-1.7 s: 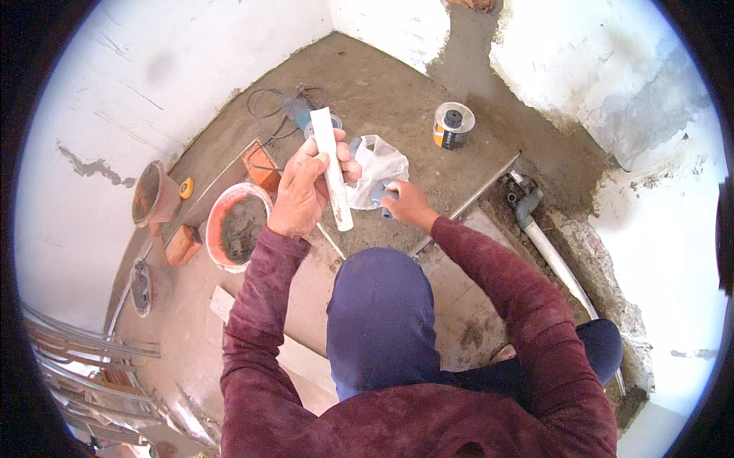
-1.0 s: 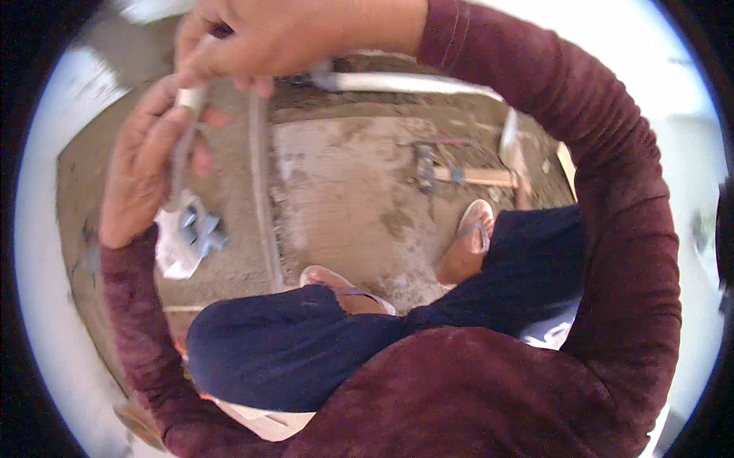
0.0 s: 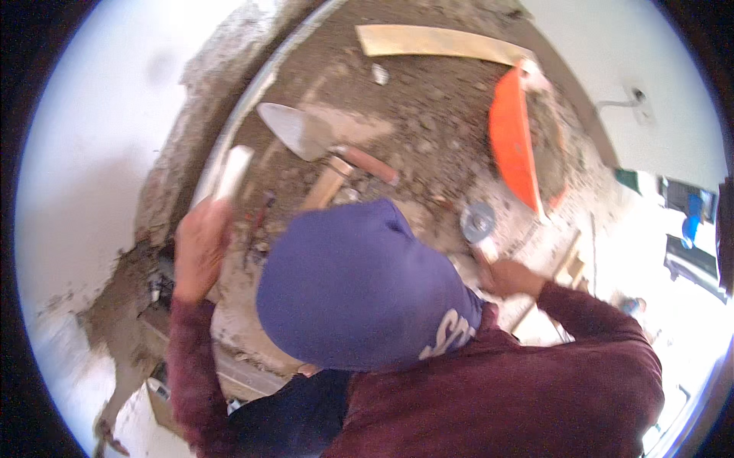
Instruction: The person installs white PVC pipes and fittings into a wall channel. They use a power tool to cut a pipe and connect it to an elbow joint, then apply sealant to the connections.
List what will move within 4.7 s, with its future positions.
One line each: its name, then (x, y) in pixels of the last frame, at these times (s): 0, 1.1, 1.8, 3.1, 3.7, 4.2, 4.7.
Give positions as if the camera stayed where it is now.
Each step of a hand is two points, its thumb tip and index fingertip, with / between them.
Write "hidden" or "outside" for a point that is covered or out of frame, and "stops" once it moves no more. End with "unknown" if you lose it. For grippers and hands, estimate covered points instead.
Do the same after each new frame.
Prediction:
short white PVC pipe: (225, 189) (351, 76) (423, 128) (454, 139) (459, 125) (425, 112) (324, 84)
red and gray angle grinder: (484, 243) (478, 182) (474, 119) (460, 109) (469, 108) (449, 110) (444, 138)
left hand: (223, 217)/(219, 223) (355, 79)/(343, 99) (425, 132)/(433, 129) (460, 144)/(445, 121) (460, 129)/(451, 119) (422, 121)/(422, 111) (328, 81)/(319, 101)
right hand: (485, 275)/(490, 266) (460, 225)/(478, 173) (473, 157)/(446, 112) (459, 135)/(447, 112) (461, 137)/(455, 107) (435, 141)/(433, 108) (437, 177)/(437, 128)

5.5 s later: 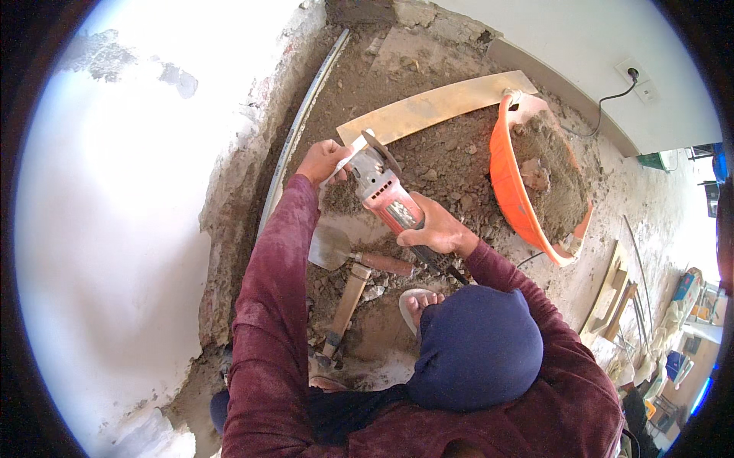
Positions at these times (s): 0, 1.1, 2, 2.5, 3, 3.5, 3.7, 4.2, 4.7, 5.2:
short white PVC pipe: (344, 158) (352, 152) stops
red and gray angle grinder: (395, 206) (358, 194) stops
left hand: (352, 149)/(345, 159) (327, 154)/(340, 158) (327, 168)/(333, 162) (326, 169)/(334, 164) (326, 167)/(333, 160) (331, 168)/(335, 163) (333, 166)/(337, 160) (333, 164)/(338, 158) stops
right hand: (404, 243)/(404, 209) (360, 223)/(369, 203) (363, 221)/(372, 200) stops

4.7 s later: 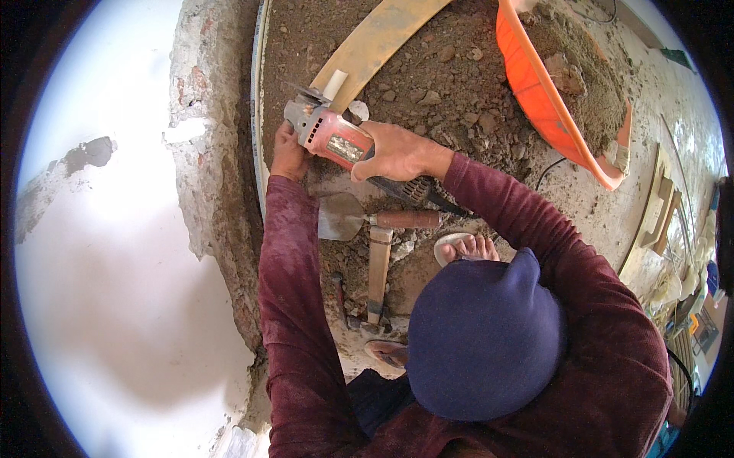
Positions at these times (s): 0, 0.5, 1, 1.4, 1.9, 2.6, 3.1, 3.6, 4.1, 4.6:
short white PVC pipe: (330, 92) (328, 91) (330, 91) (330, 90) (332, 90) (331, 91) (334, 91) (332, 91) (303, 73) (273, 57)
red and gray angle grinder: (344, 143) (344, 143) (343, 143) (346, 143) (346, 144) (347, 145) (348, 142) (349, 144) (349, 144) (470, 106)
left hand: (306, 121)/(310, 109) (303, 119)/(306, 109) (308, 119)/(310, 108) (311, 119)/(310, 112) (308, 120)/(305, 112) (301, 117)/(312, 114) (304, 119)/(315, 113) (301, 123)/(311, 116) (302, 127)/(312, 124) (279, 69)/(270, 54)
right hand: (357, 179)/(362, 145) (359, 178)/(364, 144) (358, 177)/(364, 144) (359, 177)/(367, 144) (360, 178)/(367, 147) (362, 176)/(370, 146) (363, 176)/(370, 145) (364, 177)/(369, 143) (367, 181)/(369, 146) (470, 153)/(459, 93)

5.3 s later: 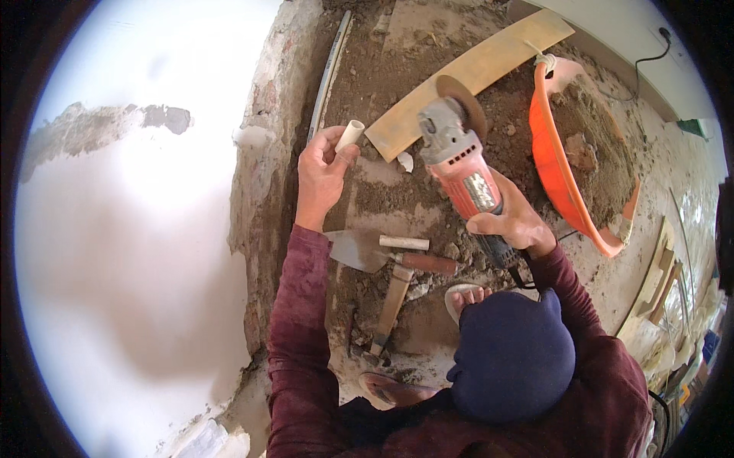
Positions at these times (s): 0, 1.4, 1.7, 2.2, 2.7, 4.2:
short white PVC pipe: (347, 139) (390, 232) (362, 227) (323, 219) (297, 214) (305, 215)
red and gray angle grinder: (470, 185) (413, 213) (379, 163) (468, 177) (422, 245) (409, 253)
left hand: (350, 140)/(347, 132) (391, 240)/(412, 220) (371, 235)/(373, 214) (327, 224)/(336, 206) (284, 224)/(296, 214) (289, 219)/(307, 218)
right hand: (472, 228)/(463, 176) (408, 261)/(412, 205) (372, 236)/(404, 174) (481, 214)/(453, 186) (439, 278)/(416, 257) (423, 283)/(405, 259)

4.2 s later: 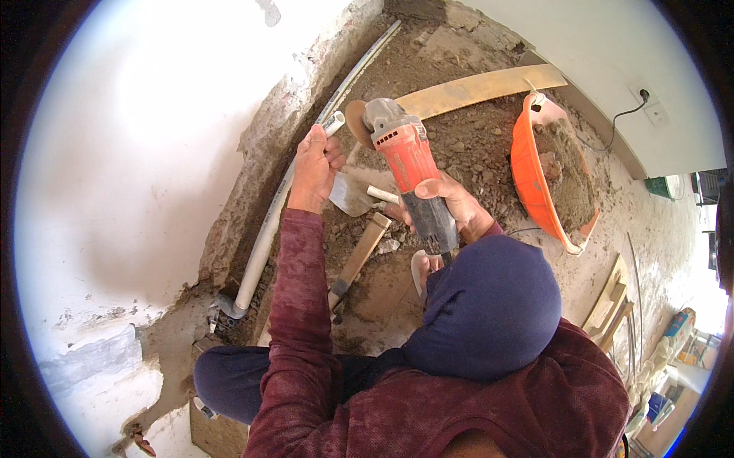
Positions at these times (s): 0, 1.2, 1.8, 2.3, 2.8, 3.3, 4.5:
left hand: (317, 124)/(330, 131) (320, 125)/(330, 133) (322, 124)/(336, 127) (324, 127)/(336, 124) (328, 126)/(339, 121) (328, 125)/(336, 120) (337, 129)/(339, 121)

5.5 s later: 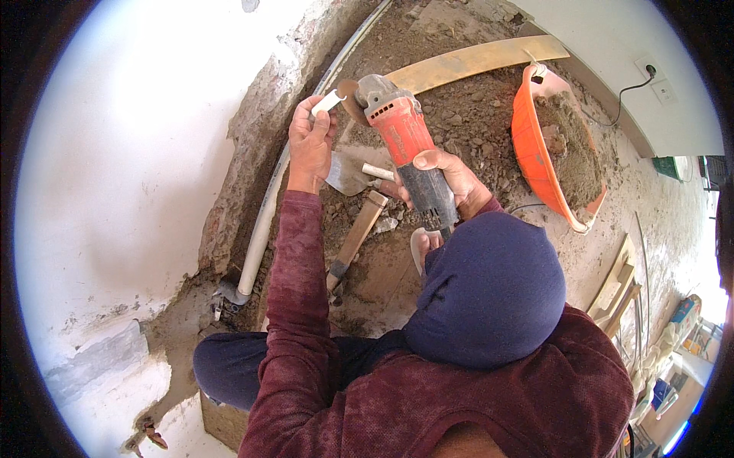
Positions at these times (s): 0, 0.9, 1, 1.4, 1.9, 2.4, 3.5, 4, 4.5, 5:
red and gray angle grinder: (408, 143) (408, 143) (407, 142) (406, 142) (407, 142) (408, 142) (410, 142) (412, 141) (414, 141) (439, 115)
right hand: (420, 159)/(397, 161) (420, 157)/(399, 167) (421, 156)/(398, 166) (420, 156)/(398, 167) (421, 154)/(398, 165) (422, 154)/(400, 168) (425, 155)/(401, 167) (427, 155)/(402, 165) (428, 153)/(402, 162) (443, 121)/(426, 130)

